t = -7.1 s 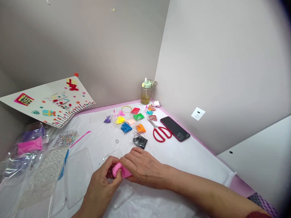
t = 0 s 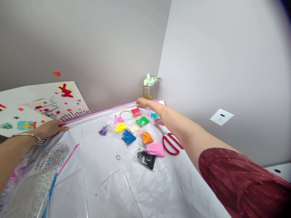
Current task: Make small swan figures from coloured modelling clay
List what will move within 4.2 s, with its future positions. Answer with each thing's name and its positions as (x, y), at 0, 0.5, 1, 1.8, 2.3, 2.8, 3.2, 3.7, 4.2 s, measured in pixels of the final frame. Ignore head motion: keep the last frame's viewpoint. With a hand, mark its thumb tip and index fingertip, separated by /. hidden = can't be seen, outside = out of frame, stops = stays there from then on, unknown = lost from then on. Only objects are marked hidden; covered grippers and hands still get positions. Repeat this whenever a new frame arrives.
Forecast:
white table cover sheet: (132, 173) (133, 173) (140, 178) stops
water bottle with green lid: (149, 88) (149, 88) (149, 93) (148, 93) (148, 94) (150, 95) stops
left hand: (70, 126)/(65, 128) (67, 127)/(65, 126) (71, 130)/(71, 124) (80, 132)/(80, 126) (37, 122)/(40, 120) outside outside/(114, 200) outside/(136, 208) (110, 217)/(127, 204)
right hand: (136, 107)/(136, 105) (135, 107)/(135, 104) (149, 101)/(154, 94) (144, 98)/(150, 93) (144, 100)/(152, 93) (154, 107)/(151, 109) outside outside outside

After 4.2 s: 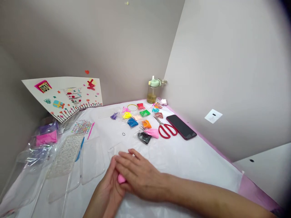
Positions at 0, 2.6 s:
left hand: (119, 158)/(129, 154) (76, 156)/(103, 137)
right hand: (119, 187)/(115, 165) (63, 212)/(65, 162)

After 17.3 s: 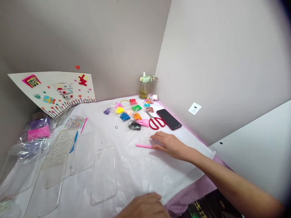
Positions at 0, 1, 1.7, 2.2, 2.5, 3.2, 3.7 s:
pink modelling clay piece: (149, 147) (133, 140) (125, 143) (125, 141) (128, 141) (119, 147) (118, 148)
clear phone case: (104, 174) (120, 170) (122, 167) stops
left hand: outside (111, 187)/(113, 157) (119, 145)/(119, 146) (115, 144)/(116, 145) (118, 146)/(119, 146) (123, 149)/(123, 148) (118, 146)/(119, 141)
right hand: (152, 146)/(150, 140) (133, 138)/(132, 141) (134, 145)/(132, 141) (135, 136)/(134, 136) (137, 134)/(135, 134) (129, 160)/(131, 144) (130, 152)/(129, 151)

